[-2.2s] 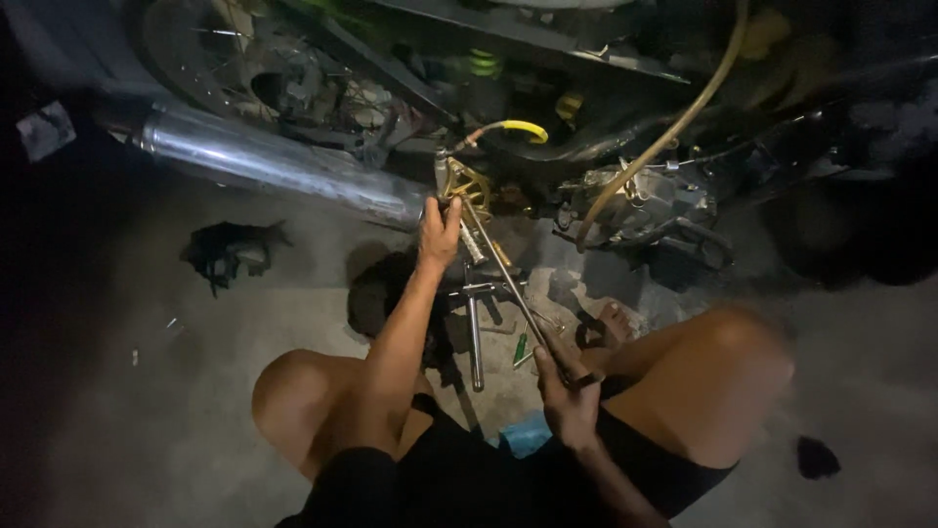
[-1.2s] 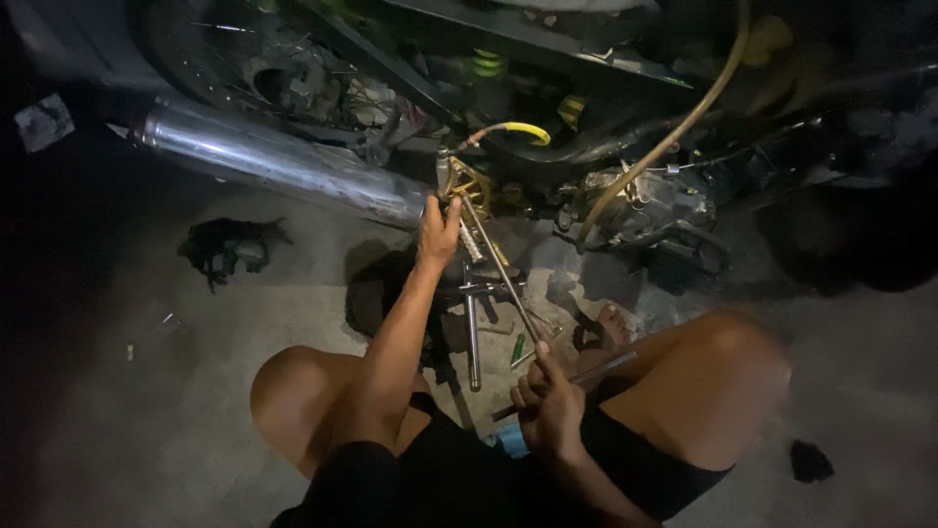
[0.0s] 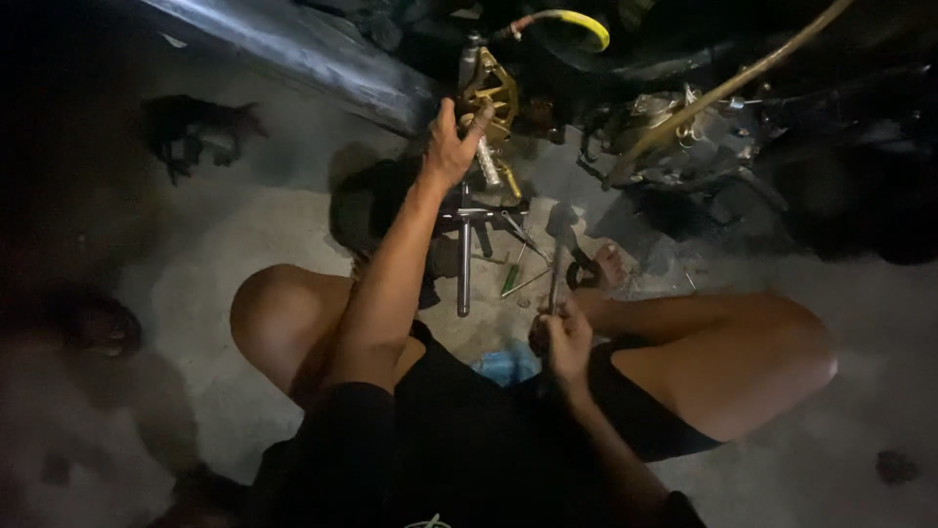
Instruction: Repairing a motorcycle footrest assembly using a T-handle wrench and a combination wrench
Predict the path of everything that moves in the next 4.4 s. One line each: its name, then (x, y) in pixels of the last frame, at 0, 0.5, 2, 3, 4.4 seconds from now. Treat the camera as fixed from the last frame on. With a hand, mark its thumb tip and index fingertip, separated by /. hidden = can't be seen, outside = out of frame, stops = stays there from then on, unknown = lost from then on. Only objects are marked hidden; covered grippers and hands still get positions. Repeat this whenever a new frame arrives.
long T-handle wrench: (555, 279) (487, 264) stops
silver combination wrench: (528, 242) (528, 242) (536, 136) (486, 117) (482, 118)
left hand: (489, 111)/(455, 102) (479, 122)/(453, 123) (468, 122)/(448, 115) (470, 123)/(436, 88) (473, 127)/(441, 85)
right hand: (538, 310)/(537, 303) (492, 305)/(494, 306) (532, 175)/(536, 121) (486, 127)/(479, 122) (483, 128)/(479, 116)

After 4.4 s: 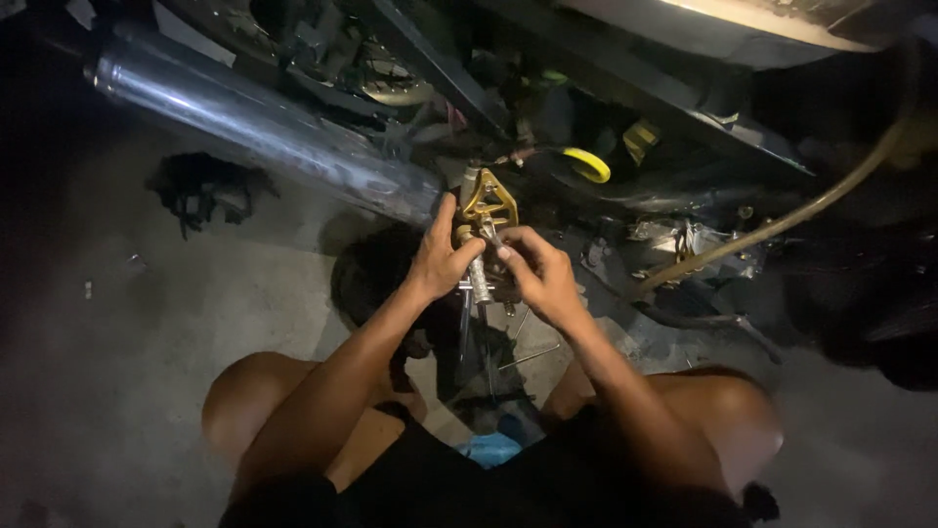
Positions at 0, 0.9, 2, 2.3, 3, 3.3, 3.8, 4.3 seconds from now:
silver combination wrench: (500, 246) (519, 247) (516, 247) (527, 240) (511, 254) (517, 273) (586, 215) (510, 271)
left hand: (490, 246)/(462, 195) (500, 244)/(474, 205) (508, 245)/(483, 216) stops
right hand: (500, 253)/(497, 241) (519, 249)/(512, 238) (521, 245)/(514, 243) (523, 249)/(513, 232) (514, 253)/(510, 217) (512, 260)/(508, 223) (534, 233)/(503, 222) (504, 261)/(509, 221)

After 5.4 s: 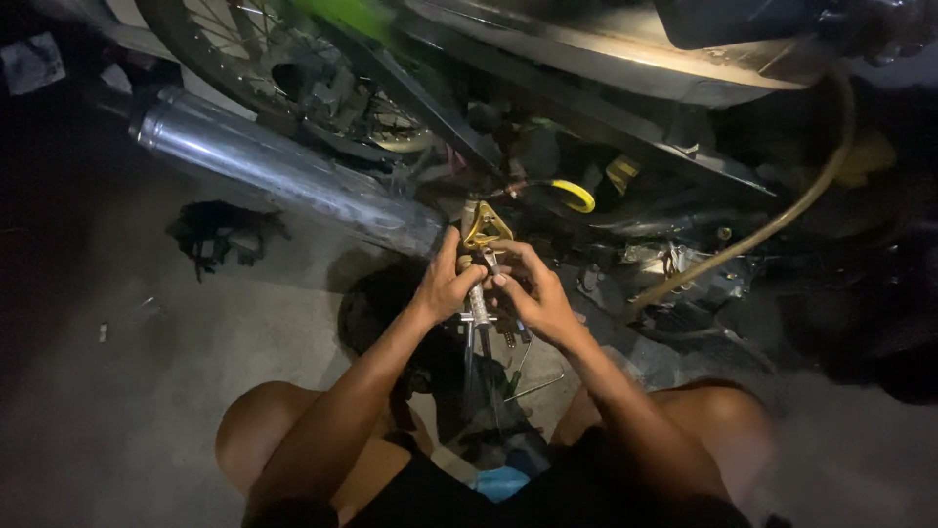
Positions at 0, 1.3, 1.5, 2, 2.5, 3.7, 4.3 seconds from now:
silver combination wrench: (503, 290) (496, 295) (548, 261) (511, 292) (521, 281) (562, 254) (500, 290)
left hand: (497, 275)/(482, 248) (486, 262)/(463, 228) (488, 256)/(462, 223) (479, 261)/(478, 239) (479, 262)/(471, 231) stops
right hand: (497, 279)/(492, 244) (490, 278)/(483, 246) (516, 278)/(489, 254) (508, 279)/(493, 246) (504, 283)/(489, 250) (516, 297)/(487, 251) (492, 275)/(487, 243)

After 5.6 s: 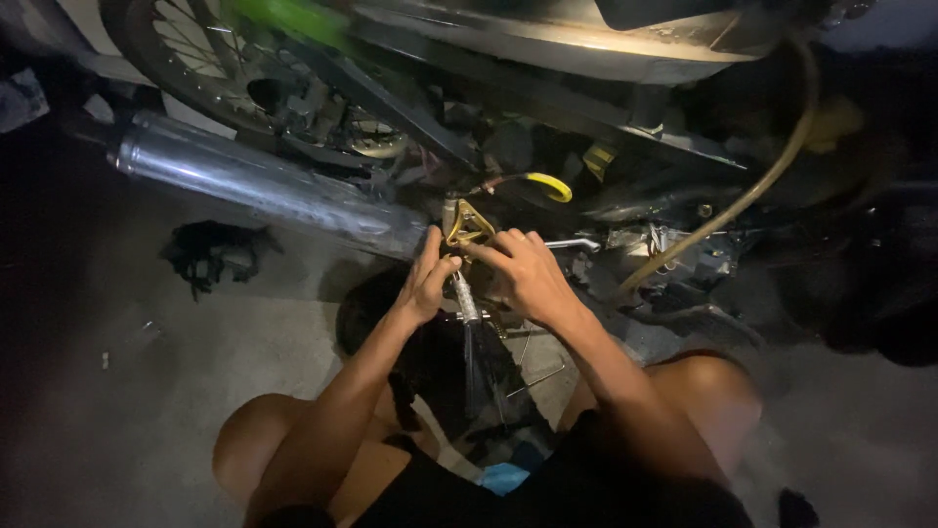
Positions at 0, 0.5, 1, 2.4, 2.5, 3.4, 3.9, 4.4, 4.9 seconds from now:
silver combination wrench: (548, 245) (489, 286) (542, 256) (492, 280) (487, 285) (489, 284) (543, 253) (489, 286) (542, 261)

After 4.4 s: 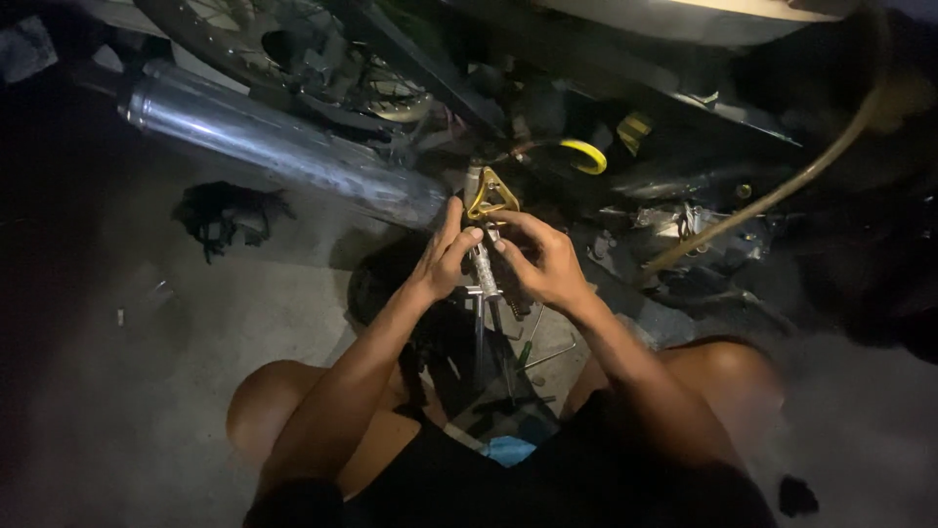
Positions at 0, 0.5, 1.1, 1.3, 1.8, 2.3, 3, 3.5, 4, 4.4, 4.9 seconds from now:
silver combination wrench: (504, 261) (561, 237) (502, 263) (548, 247) (523, 251) (499, 264) (508, 263) (570, 219) (504, 259) (527, 247) (517, 247)
right hand: (499, 248)/(491, 221) (509, 244)/(488, 223) (494, 242)/(487, 213) (499, 241)/(483, 222) (519, 242)/(501, 213) (493, 247)/(485, 214) (492, 250)/(489, 216) (511, 237)/(489, 223) (491, 245)/(490, 213) (502, 240)/(486, 220) (507, 236)/(508, 207)

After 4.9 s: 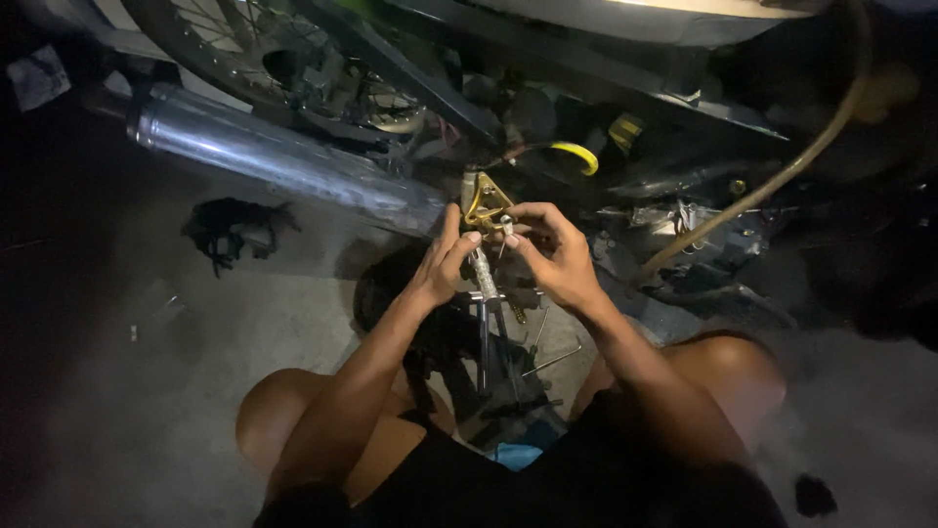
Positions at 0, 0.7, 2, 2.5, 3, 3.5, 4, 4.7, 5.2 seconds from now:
silver combination wrench: (519, 252) (526, 254) (567, 221) (505, 264) (569, 221) (502, 267) (558, 220) (501, 264) (515, 244)
right hand: (509, 241)/(509, 213) (508, 244)/(490, 225) (505, 249)/(489, 230) (496, 250)/(495, 222) (510, 242)/(494, 226) (492, 251)/(491, 224) (518, 246)/(499, 224) (491, 241)/(487, 223) (506, 240)/(499, 219)

